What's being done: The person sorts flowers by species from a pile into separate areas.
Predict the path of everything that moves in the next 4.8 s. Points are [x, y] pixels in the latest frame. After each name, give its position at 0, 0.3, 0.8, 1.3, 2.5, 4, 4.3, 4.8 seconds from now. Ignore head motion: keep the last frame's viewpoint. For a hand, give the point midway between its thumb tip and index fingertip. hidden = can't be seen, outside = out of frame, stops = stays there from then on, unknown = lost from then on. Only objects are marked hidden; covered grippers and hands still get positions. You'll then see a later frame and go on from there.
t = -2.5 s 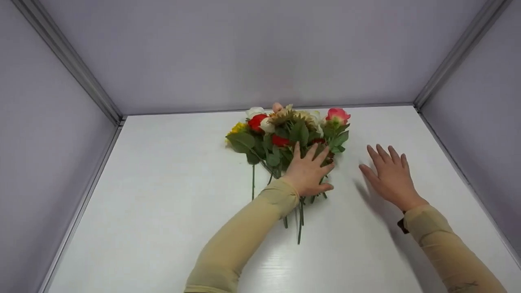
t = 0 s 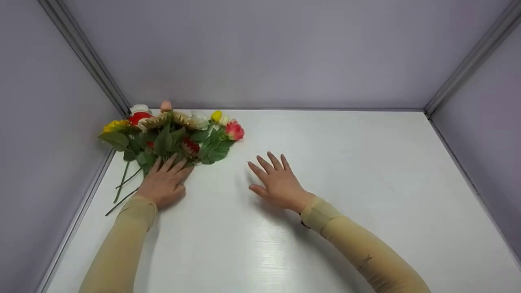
pink rose: [209, 152] [210, 153] [210, 154] [232, 161] [299, 153] [415, 143] [423, 147] [414, 151]
red rose: [148, 159] [149, 175] stops
dark red sunflower: [182, 153] [178, 163] stops
left hand: [191, 172] [192, 168] [185, 173] [203, 170] [292, 183] [340, 209] unknown

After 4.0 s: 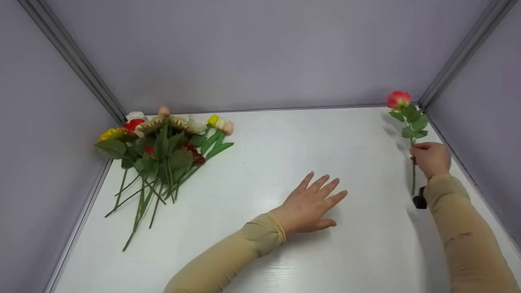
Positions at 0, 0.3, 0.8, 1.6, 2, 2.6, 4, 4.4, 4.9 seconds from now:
beige sunflower: [163, 148] [163, 148] [163, 148] [163, 148] [163, 148] [163, 148] [164, 148] [192, 138] [278, 144]
right hand: [407, 147] [417, 151] [414, 155] [413, 158] [414, 153] [354, 151] [268, 190] [280, 171] [283, 149]

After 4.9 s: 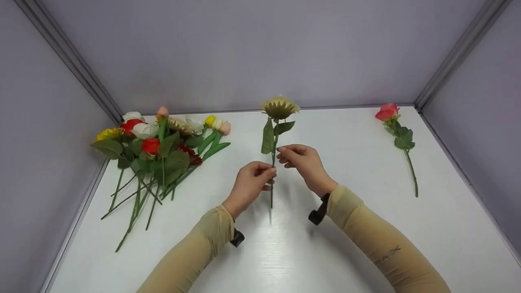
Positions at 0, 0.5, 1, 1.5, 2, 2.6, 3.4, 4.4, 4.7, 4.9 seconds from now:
beige sunflower: [274, 144] [285, 147] [296, 144] [341, 139] [332, 137] stops
pink tulip: [162, 141] [162, 141] [162, 141] [162, 141] [162, 141] [162, 141] [162, 141] [160, 150] [161, 132] [189, 129]
left hand: [275, 168] [286, 180] [295, 188] [310, 211] [305, 211] [303, 210] [230, 168] [164, 167] [168, 155] [194, 155]
right hand: [279, 149] [283, 153] [297, 148] [342, 139] [336, 141] [336, 143] [313, 139] [237, 188] [245, 180] [254, 166]

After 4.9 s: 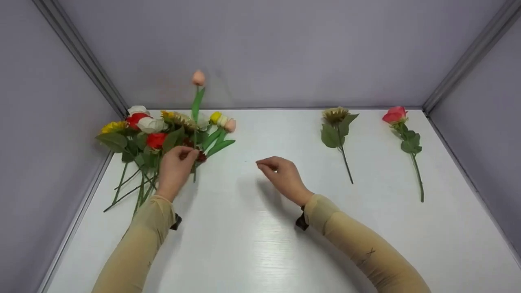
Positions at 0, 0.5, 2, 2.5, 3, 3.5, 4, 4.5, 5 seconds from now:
pink tulip: [195, 125] [279, 146] [273, 152] stops
red rose: [152, 173] [152, 173] [152, 173] [152, 173] [152, 173] [152, 173] [155, 172] [153, 166] [247, 154]
left hand: [199, 151] [274, 174] [255, 197] [251, 195] [200, 169] [153, 175] [154, 180] [159, 171] [244, 165]
right hand: [258, 165] [282, 147] [274, 150] [274, 150] [266, 146] [221, 174] [213, 191] [230, 183] [249, 156]

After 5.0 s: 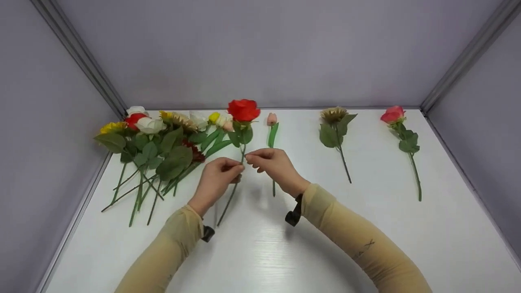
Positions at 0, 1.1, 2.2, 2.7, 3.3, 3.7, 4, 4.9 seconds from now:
red rose: [243, 155] [284, 142] [431, 138] [417, 146] stops
left hand: [243, 165] [278, 193] [329, 224] [324, 217] [309, 204] [264, 178] [192, 163] [145, 176]
right hand: [247, 157] [279, 153] [423, 148] [420, 156] [421, 154] [397, 137] [333, 146] [219, 205]

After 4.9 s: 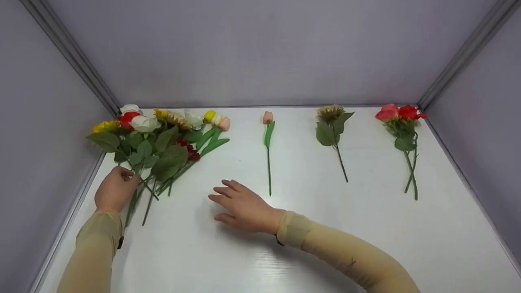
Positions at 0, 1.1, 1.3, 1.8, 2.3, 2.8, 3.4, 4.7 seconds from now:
dark red sunflower: [167, 163] [166, 155] [190, 142] [263, 143] [284, 141] [284, 139] [339, 125] [348, 141]
left hand: [139, 176] [154, 178] [185, 168] [259, 170] [280, 185] [285, 190] [319, 207] unknown
right hand: [214, 205] [229, 196] [241, 179] [262, 153] [281, 149] [283, 153] [337, 135] [348, 150]

